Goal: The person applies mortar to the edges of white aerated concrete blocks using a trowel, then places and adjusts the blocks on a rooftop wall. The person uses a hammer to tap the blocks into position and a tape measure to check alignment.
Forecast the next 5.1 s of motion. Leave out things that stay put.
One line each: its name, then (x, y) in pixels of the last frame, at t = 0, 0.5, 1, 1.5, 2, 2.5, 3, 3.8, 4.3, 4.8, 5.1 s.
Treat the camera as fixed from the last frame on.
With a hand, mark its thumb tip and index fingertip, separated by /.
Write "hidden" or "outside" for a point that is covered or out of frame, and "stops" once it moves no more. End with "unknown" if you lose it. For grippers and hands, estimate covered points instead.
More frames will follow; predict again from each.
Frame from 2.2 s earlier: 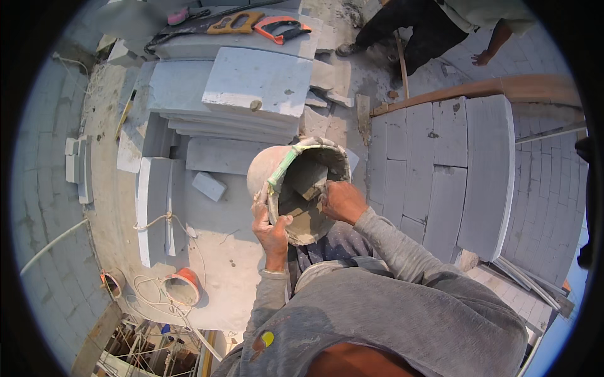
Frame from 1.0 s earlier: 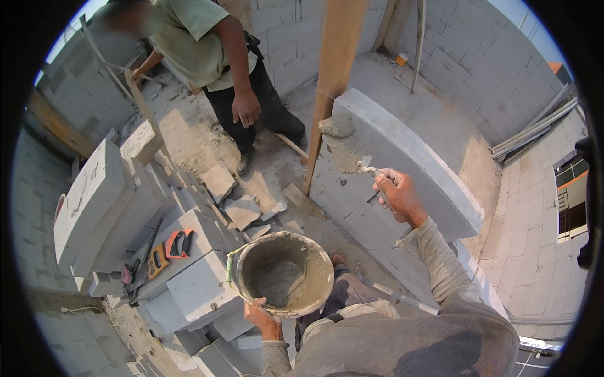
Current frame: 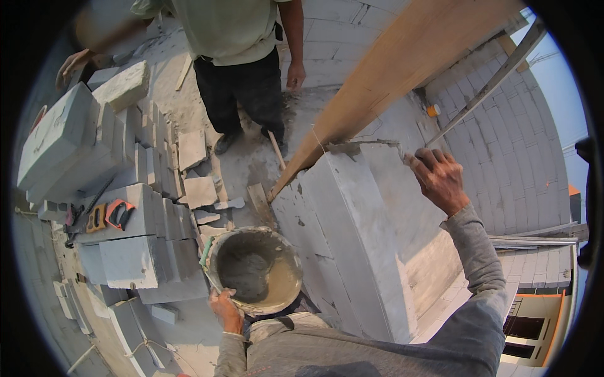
mortar bucket with green handle grip: (253, 270) (247, 271) (247, 275) (240, 278) (219, 290) (208, 272) (198, 285) (208, 299) (184, 324) (174, 304) (182, 304)
square-bladed trowel: (368, 147) (352, 143) (378, 136) (346, 220) (262, 236) (235, 236) (300, 173) (305, 154) (228, 299) (180, 299) (180, 299)
left hand: (230, 292)/(225, 282) (228, 297)/(224, 289) (228, 299)/(225, 295) (223, 298)/(220, 296) (210, 308)/(203, 308) (183, 292)/(178, 291) (174, 307)/(168, 292) (183, 322)/(177, 308) (179, 350)/(173, 344) (189, 320)/(186, 320) (193, 310)/(195, 311)
right hand: (416, 167)/(411, 160) (391, 159)/(380, 152) (420, 161)/(409, 154) (357, 289)/(357, 274) (245, 285)/(249, 279) (243, 301)/(247, 289) (283, 228)/(276, 223) (276, 204)/(268, 199) (204, 339)/(202, 328) (283, 324)/(289, 316) (325, 342)/(332, 338)

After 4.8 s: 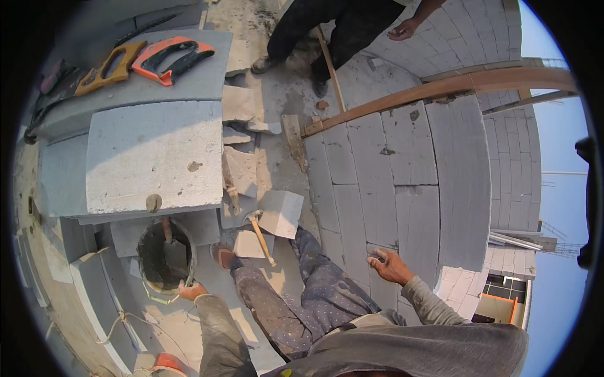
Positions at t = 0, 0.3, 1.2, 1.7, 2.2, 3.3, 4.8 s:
mortar bucket with green handle grip: (167, 255) (176, 256) (209, 261) stops
white aerated concrete block: (462, 179) (462, 179) (463, 186) (463, 184) (461, 182) (461, 200) (456, 168)
left hand: (189, 279)/(183, 279) (192, 263)/(191, 266) (470, 176)/(485, 190) (474, 178)/(484, 190) (475, 179)/(483, 193) (464, 201)/(482, 208) (442, 76)/(432, 72)
right hand: (371, 262)/(371, 254) (396, 284)/(396, 281) (452, 274)/(446, 260) (461, 269)/(449, 252) (459, 274)/(446, 256) (459, 262)/(448, 248) (451, 280)/(442, 282)

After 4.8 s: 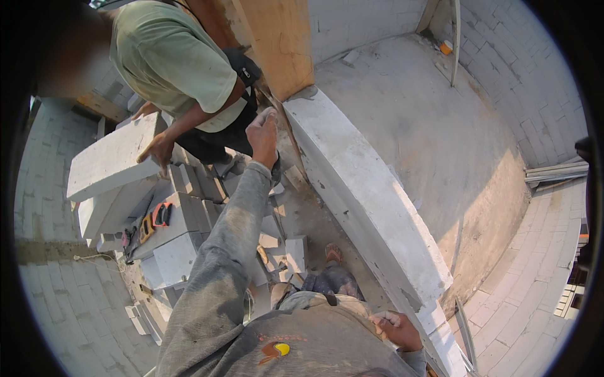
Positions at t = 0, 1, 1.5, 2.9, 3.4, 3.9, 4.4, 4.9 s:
white aerated concrete block: (370, 188) (370, 188) (370, 188) (370, 188) (361, 186) (368, 199) (385, 218) (385, 214)
left hand: (271, 112)/(272, 110) (277, 95)/(280, 92) (276, 96)/(278, 92) (285, 113)/(281, 107) (320, 129)/(310, 126) (316, 129)/(298, 120) (361, 233)/(395, 213) (363, 229)/(394, 208)
right hand: (383, 315)/(377, 316) (294, 115)/(297, 113) (294, 117)/(297, 115) (300, 114)/(303, 109) (385, 199)/(397, 184) (394, 205)/(402, 191) (414, 310)/(403, 316) (441, 299)/(440, 293)

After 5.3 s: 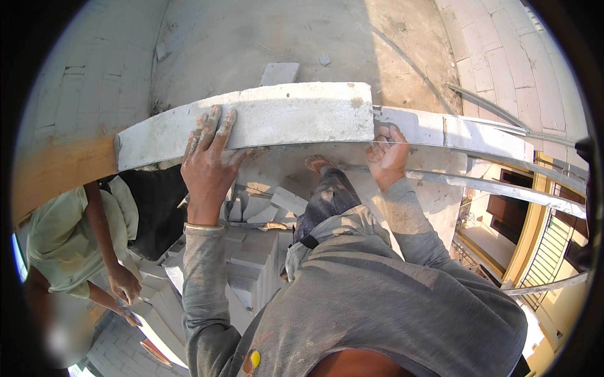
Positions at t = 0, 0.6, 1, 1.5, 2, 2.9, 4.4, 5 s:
mortar bucket with green handle grip: (299, 273) (299, 273) (299, 273) (310, 261) (315, 268) (369, 272) (361, 263) (345, 295)
square-bladed trowel: hidden hidden hidden (299, 262) (304, 274) (338, 262) (372, 232) (336, 245)
white aerated concrete block: (247, 118) (231, 123) (234, 135) stops
left hand: (245, 153)/(231, 113) (244, 142)/(226, 103) (280, 268)/(272, 267) (314, 279)/(316, 282) (316, 286)/(312, 288) (374, 334)/(366, 330) (377, 318)/(369, 313) (375, 337)/(373, 337)
right hand: (389, 125)/(373, 127) (273, 94)/(272, 121) (330, 231)/(329, 226) (378, 242)/(379, 236) (331, 270)/(319, 266) (397, 280)/(387, 281) (388, 266)/(381, 260) (368, 279)/(372, 267)

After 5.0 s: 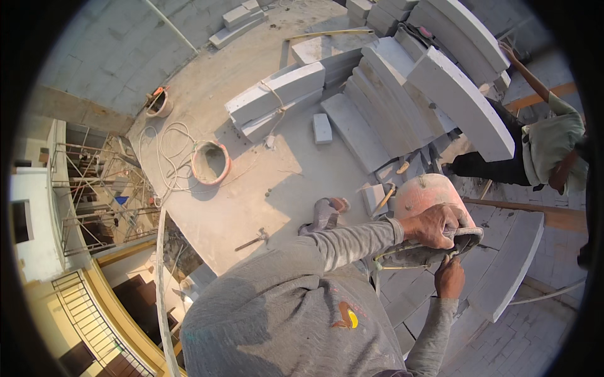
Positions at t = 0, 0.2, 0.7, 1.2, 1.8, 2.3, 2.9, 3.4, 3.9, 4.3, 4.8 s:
mortar bucket with green handle grip: (432, 221) (447, 240) (450, 272) (452, 268) (443, 286) (441, 301) (462, 275) (456, 304) (451, 296) (450, 272) (450, 257)
square-bladed trowel: (455, 250) (403, 253) (383, 246) (431, 234) (417, 268) (384, 272) (444, 279) (437, 302) (435, 327) (419, 334) (431, 331)
left hand: (448, 246)/(442, 238) (456, 248)/(449, 234) (459, 247)/(450, 232) (449, 248)/(442, 233) (451, 270)/(448, 254) (443, 298)/(443, 283) (477, 253)/(472, 246) (473, 286)/(470, 283) (465, 280)/(465, 279) (464, 255)/(464, 253) (465, 238)/(466, 235)
right hand: (439, 257)/(440, 265) (415, 260)/(408, 274) (413, 271)/(401, 267) (447, 272)/(447, 267) (409, 284)/(406, 289) (392, 281)/(386, 285) (437, 309)/(423, 302) (435, 323)/(421, 316) (418, 343)/(415, 344) (405, 346)/(403, 348) (424, 335)/(418, 337)

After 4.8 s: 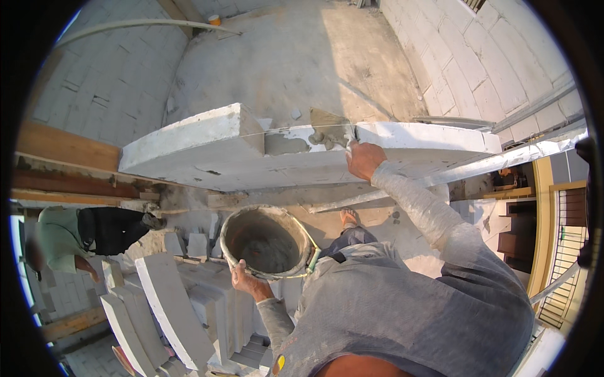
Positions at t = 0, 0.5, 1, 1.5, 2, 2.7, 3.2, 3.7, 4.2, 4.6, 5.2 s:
mortar bucket with green handle grip: (266, 242) (258, 246) (259, 242) (268, 230) (249, 224) (235, 229) (237, 222) stops
square-bladed trowel: (331, 128) (329, 125) (351, 125) (322, 148) (357, 144) (376, 143) (353, 167) (318, 154) (363, 146) (304, 154) (386, 141)
left hand: (242, 263)/(238, 254) (235, 266)/(235, 263) (235, 261)/(233, 254) (239, 249)/(239, 242) (221, 239)/(222, 238) (206, 241)/(209, 240) (205, 232)/(210, 227) (205, 237)/(209, 229) (208, 236)/(210, 229) (208, 230)/(212, 226) (208, 230)/(212, 225)
right hand: (348, 156)/(355, 154) (348, 158)/(355, 154) (356, 159)/(363, 160) (326, 165)/(322, 179) (358, 162)/(365, 179) (378, 160)/(368, 167) (348, 189)/(341, 198) (324, 189)/(329, 183) (367, 162)/(356, 166) (309, 168)/(303, 179) (393, 158)/(385, 165)

